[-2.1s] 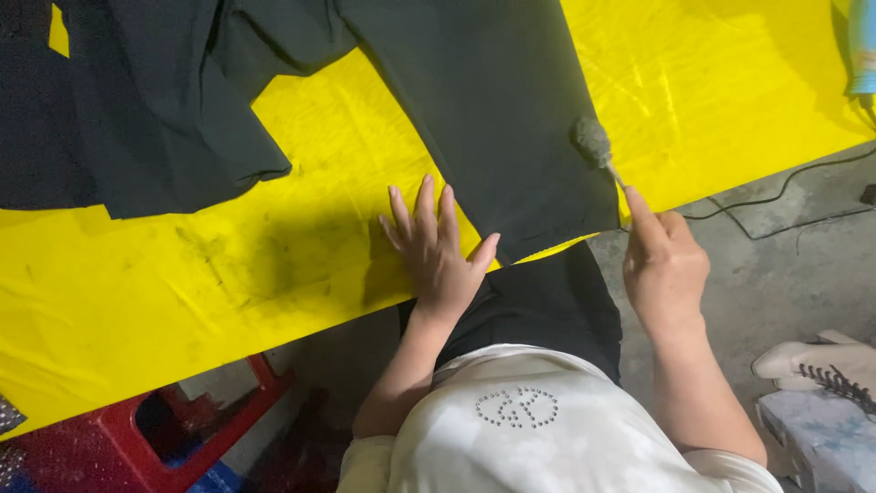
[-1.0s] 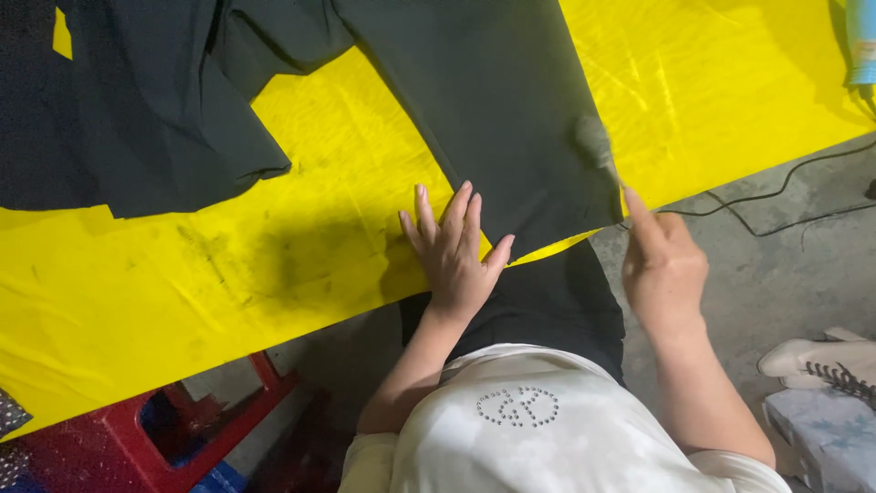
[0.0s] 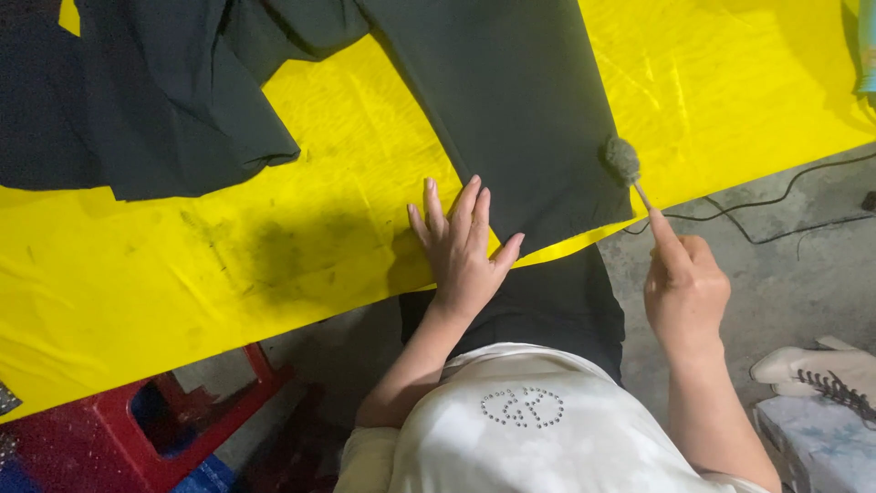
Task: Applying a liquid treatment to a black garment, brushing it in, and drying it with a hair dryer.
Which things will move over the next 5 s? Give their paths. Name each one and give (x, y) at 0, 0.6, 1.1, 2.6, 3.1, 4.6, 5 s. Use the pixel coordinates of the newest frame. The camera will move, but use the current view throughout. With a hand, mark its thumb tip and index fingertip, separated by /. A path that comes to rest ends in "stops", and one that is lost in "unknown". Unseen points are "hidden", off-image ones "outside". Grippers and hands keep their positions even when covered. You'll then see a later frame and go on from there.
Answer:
gray swab brush with wooden handle: (637, 188) (577, 224) (567, 231) (582, 220) (660, 165) (666, 102) (666, 102)
right hand: (659, 245)/(656, 212) (619, 278)/(594, 251) (615, 289)/(589, 258) (630, 280)/(601, 241) (684, 220)/(688, 199) outside outside

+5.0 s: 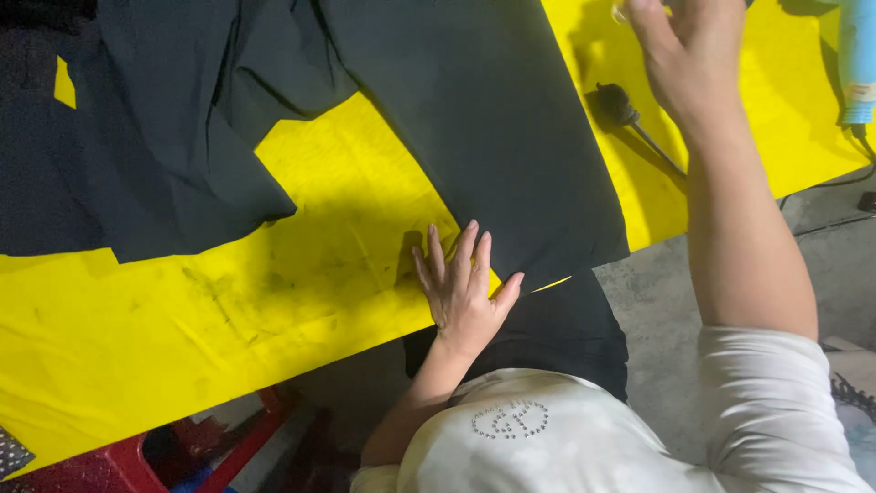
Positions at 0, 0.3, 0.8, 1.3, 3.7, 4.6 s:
light blue hair dryer: (860, 38) (860, 38) (860, 38) (860, 38) (867, 21) (602, 264)
small spray bottle with white top: hidden (585, 136) (568, 264) (530, 299) hidden hidden
right hand: outside (601, 171)/(588, 114) (595, 284)/(586, 252) (557, 304)/(557, 292) (836, 21)/outside (647, 316)/(649, 283)

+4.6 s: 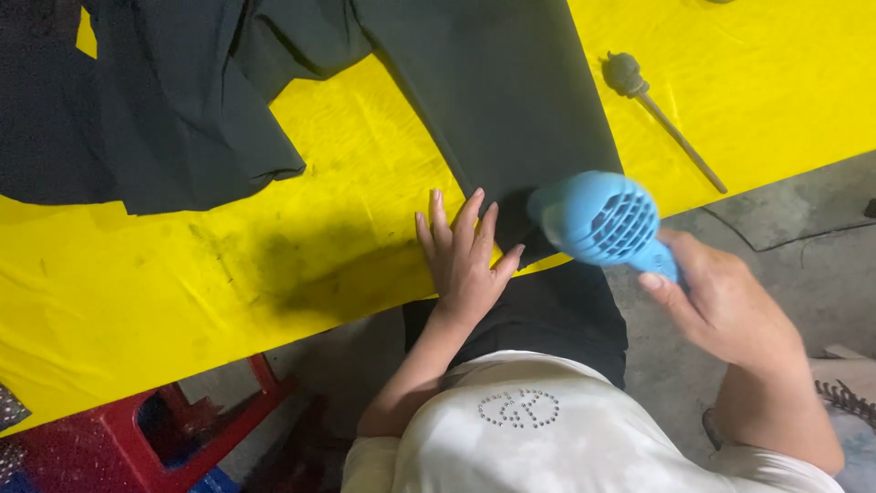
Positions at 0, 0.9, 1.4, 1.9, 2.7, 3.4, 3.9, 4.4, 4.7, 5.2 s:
gray swab brush with wooden handle: (662, 119) (662, 119) (662, 119) (667, 117) hidden hidden (590, 255) (599, 256) (626, 239) (643, 236)
light blue hair dryer: (605, 222) (846, 117) (864, 3) (804, 89) stops
left hand: (518, 241)/(497, 210) (519, 242)/(496, 211) (517, 240)/(497, 209) (519, 240)/(498, 209) (518, 240)/(497, 208) (521, 241)/(498, 207) (532, 264)/(533, 250) (534, 256)/(538, 250) stops
right hand: (648, 280)/(651, 251) (812, 201)/(870, 148) (829, 42)/outside (697, 136)/(707, 136) outside (831, 65)/(801, 68) (618, 307)/(613, 276) (630, 316)/(616, 279) (654, 297)/(638, 260) (667, 294)/(655, 258)

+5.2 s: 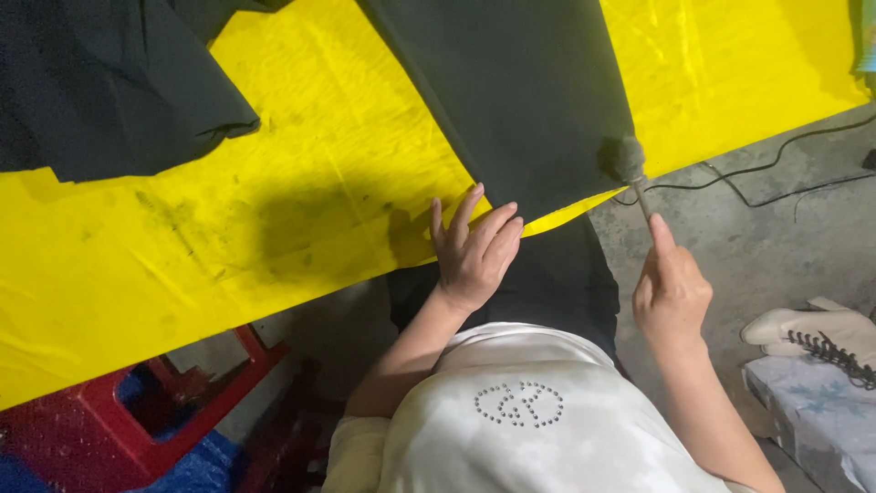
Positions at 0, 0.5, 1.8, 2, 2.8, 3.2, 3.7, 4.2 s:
gray swab brush with wooden handle: (641, 196) (557, 227) (728, 23) stops
right hand: (664, 259)/(653, 220) (610, 274)/(588, 251) unknown

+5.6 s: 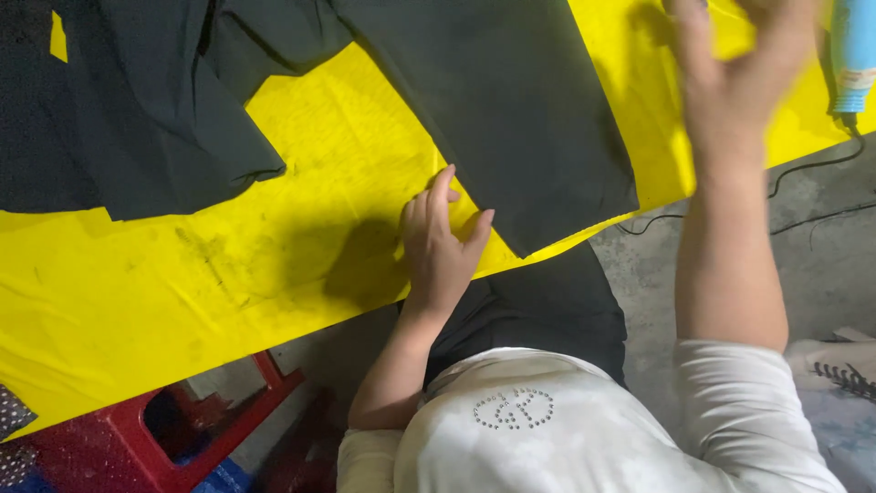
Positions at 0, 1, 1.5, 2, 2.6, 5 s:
black trousers: (476, 74) (469, 87) (469, 87) (482, 77) (499, 64) (493, 13)
light blue hair dryer: (854, 38) (684, 162) (597, 225) (606, 166) (613, 177) (745, 124)
left hand: (494, 210)/(459, 172) (432, 167)/(420, 140) (416, 148)/(407, 118) unknown

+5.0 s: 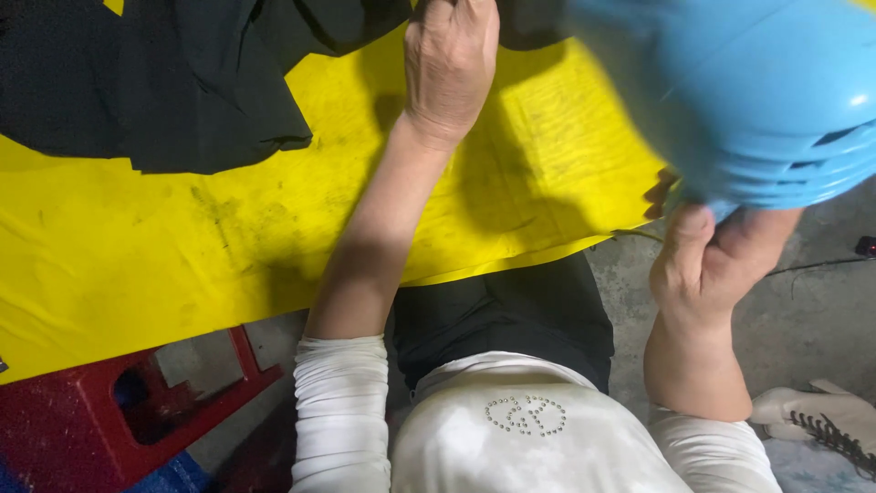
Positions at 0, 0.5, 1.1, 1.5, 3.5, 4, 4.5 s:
black trousers: (523, 16) (520, 21) (517, 25) (496, 26) (467, 61) (451, 74) (417, 72)
light blue hair dryer: (746, 96) (771, 100) (720, 66) (674, 49) outside outside hidden
right hand: (698, 208)/(755, 151) (719, 218)/(777, 164) (693, 178)/(731, 131) (663, 163)/(697, 110) (846, 54)/outside (835, 44)/(857, 54) (742, 61)/(774, 84)

